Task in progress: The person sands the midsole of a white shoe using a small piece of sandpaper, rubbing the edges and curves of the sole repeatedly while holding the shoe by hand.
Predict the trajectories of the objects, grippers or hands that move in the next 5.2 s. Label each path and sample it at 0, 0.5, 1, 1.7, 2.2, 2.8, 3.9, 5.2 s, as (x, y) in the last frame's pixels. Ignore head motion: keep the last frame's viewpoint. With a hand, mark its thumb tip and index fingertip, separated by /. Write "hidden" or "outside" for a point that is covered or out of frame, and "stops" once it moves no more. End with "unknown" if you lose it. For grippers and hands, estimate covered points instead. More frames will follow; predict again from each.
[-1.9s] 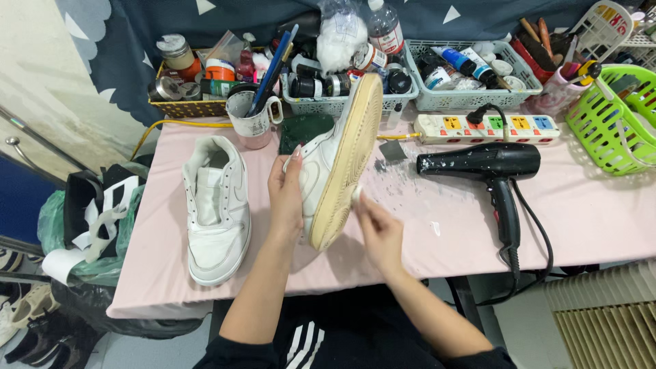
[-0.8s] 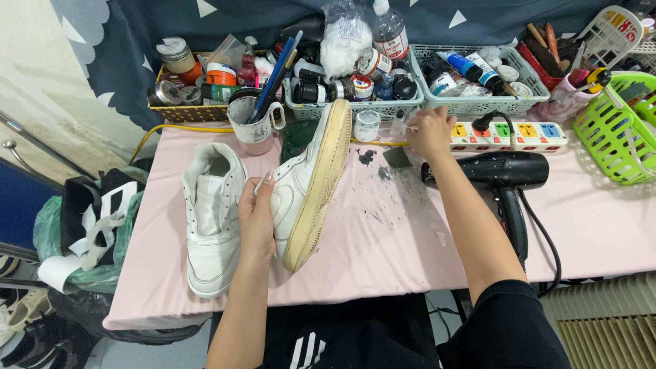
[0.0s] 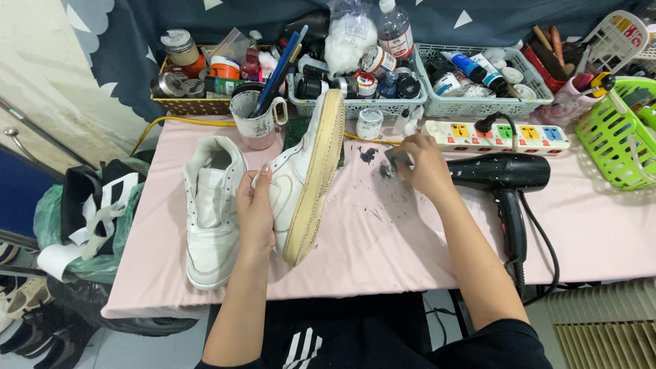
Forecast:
white sneaker with yellowed sole: (306, 178) (328, 181) (336, 188) (331, 175) (331, 175) (335, 183) stops
small dark gray sandpaper piece: (399, 157) (417, 146) (427, 195) (373, 209) (378, 218) (400, 205) (344, 197) (327, 212)
left hand: (264, 169)/(271, 179) (299, 158)/(300, 165) (322, 158)/(318, 165) (365, 205)/(367, 200) (355, 230)/(366, 228) (317, 183)/(298, 169) (325, 173)/(304, 163) (319, 171)/(302, 165)
right hand: (400, 163)/(400, 149) (422, 146)/(419, 141) (431, 197)/(428, 190) (384, 225)/(384, 221) (382, 236)/(385, 217) (404, 218)/(404, 209) (345, 215)/(336, 205) (337, 226)/(326, 216)

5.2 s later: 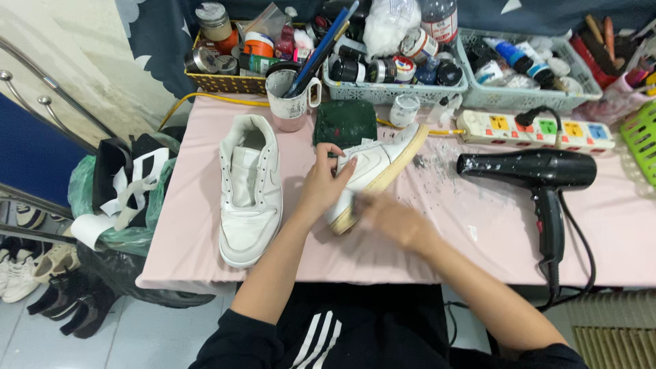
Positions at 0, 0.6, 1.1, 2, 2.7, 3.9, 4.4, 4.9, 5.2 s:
small dark gray sandpaper piece: (360, 205) (367, 200) (362, 208) (371, 197) (363, 218) (391, 175) (380, 192) (365, 209) (369, 203)
left hand: (354, 162)/(337, 155) (354, 161)/(336, 156) (356, 163)/(337, 158) (356, 167)/(338, 154) (357, 173)/(346, 153) stops
right hand: (370, 221)/(360, 210) (369, 225)/(360, 212) (379, 223)/(366, 207) (383, 210)/(373, 201) (380, 223)/(367, 212) (385, 203)/(382, 178) (390, 209)/(379, 199) (383, 219)/(371, 205) (380, 217)/(367, 204)

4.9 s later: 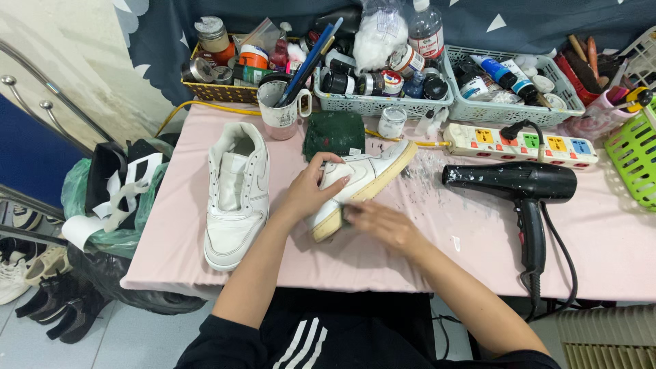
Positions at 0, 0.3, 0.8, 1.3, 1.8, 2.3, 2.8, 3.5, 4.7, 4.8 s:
small dark gray sandpaper piece: (348, 213) (352, 208) (337, 218) (329, 222) (352, 202) (353, 201) (328, 220) (324, 228) (362, 191) (357, 200)
right hand: (366, 223)/(354, 209) (363, 221)/(350, 208) (347, 235)/(333, 228) (342, 239)/(328, 233) (361, 222)/(348, 214) (364, 226)/(348, 205) (347, 233)/(328, 222) (347, 236)/(330, 227) (373, 219)/(367, 200) (376, 206)/(368, 193)

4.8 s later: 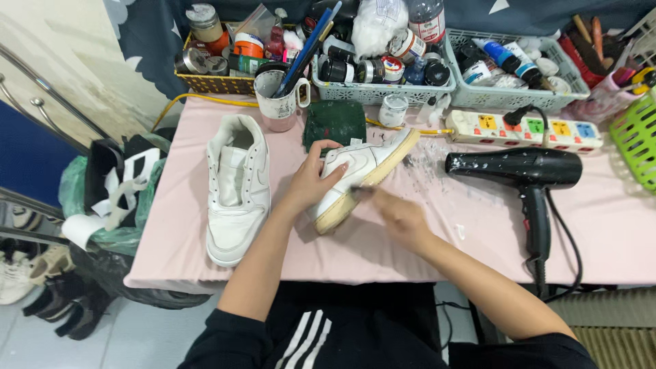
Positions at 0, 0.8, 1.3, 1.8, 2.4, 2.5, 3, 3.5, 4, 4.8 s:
white sneaker with yellowed sole: (358, 174) (357, 176) (358, 178) (356, 179) (356, 176) (355, 174) (357, 175) (358, 176) (355, 184) (349, 189)
small dark gray sandpaper piece: (360, 193) (384, 175) (403, 151) (397, 153) (365, 195) (372, 183) (380, 178) (370, 183) (405, 158) (423, 164)
left hand: (346, 167)/(338, 146) (348, 171)/(341, 151) (347, 172)/(340, 153) (346, 173)/(339, 154) (345, 171)/(339, 153) (345, 169)/(338, 153) (346, 173)/(338, 149) (345, 174)/(335, 149) (358, 169)/(349, 149) (343, 183)/(341, 161)
right hand: (380, 199)/(371, 186) (400, 185)/(386, 175) (406, 179)/(395, 165) (411, 168)/(399, 155) (386, 189)/(374, 184) (387, 192)/(377, 186) (396, 186)/(384, 173) (373, 205)/(366, 195) (413, 178)/(403, 163) (424, 194)/(415, 176)

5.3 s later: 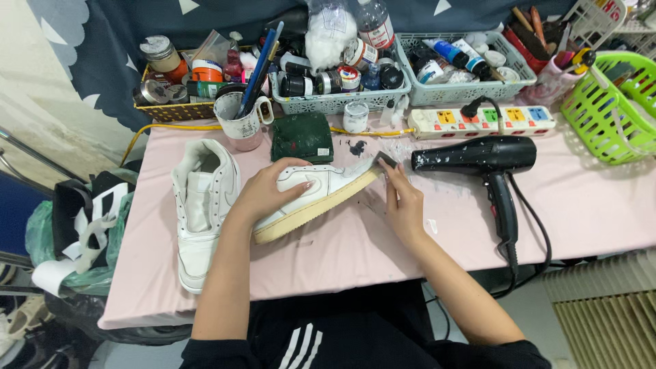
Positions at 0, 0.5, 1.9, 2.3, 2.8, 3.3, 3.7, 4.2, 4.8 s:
small dark gray sandpaper piece: (385, 160) (366, 171) (312, 217) (355, 175) (301, 213) (305, 214) (344, 186) (382, 164) (372, 165)
right hand: (378, 191)/(372, 169) (379, 188)/(367, 173) (333, 226)/(317, 215) (363, 197)/(350, 181) (306, 235)/(296, 227) (323, 232)/(308, 219) (356, 203)/(343, 189) (388, 177)/(385, 167) (381, 185)/(373, 167)

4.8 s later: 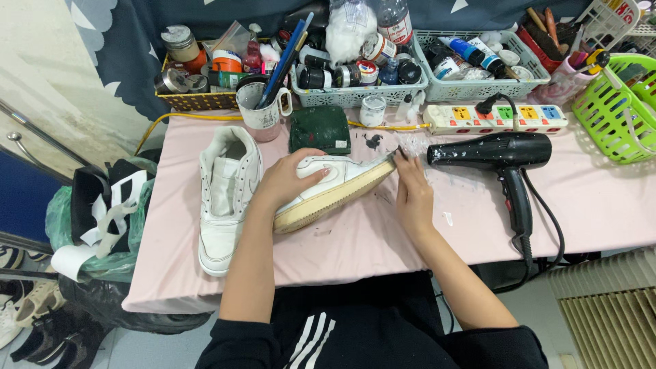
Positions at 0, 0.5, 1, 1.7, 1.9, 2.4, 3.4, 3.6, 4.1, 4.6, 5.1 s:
small dark gray sandpaper piece: (396, 155) (303, 210) (405, 154) (405, 153) (399, 155) (364, 169) (298, 206) (331, 192) (399, 153) (399, 152) (312, 198)
right hand: (404, 174)/(396, 156) (320, 233)/(303, 217) (410, 169)/(404, 153) (411, 168)/(407, 156) (407, 173)/(400, 155) (369, 190)/(359, 175) (312, 229)/(298, 215) (342, 210)/(327, 193) (404, 165)/(400, 155) (402, 172)/(394, 154) (311, 226)/(307, 204)

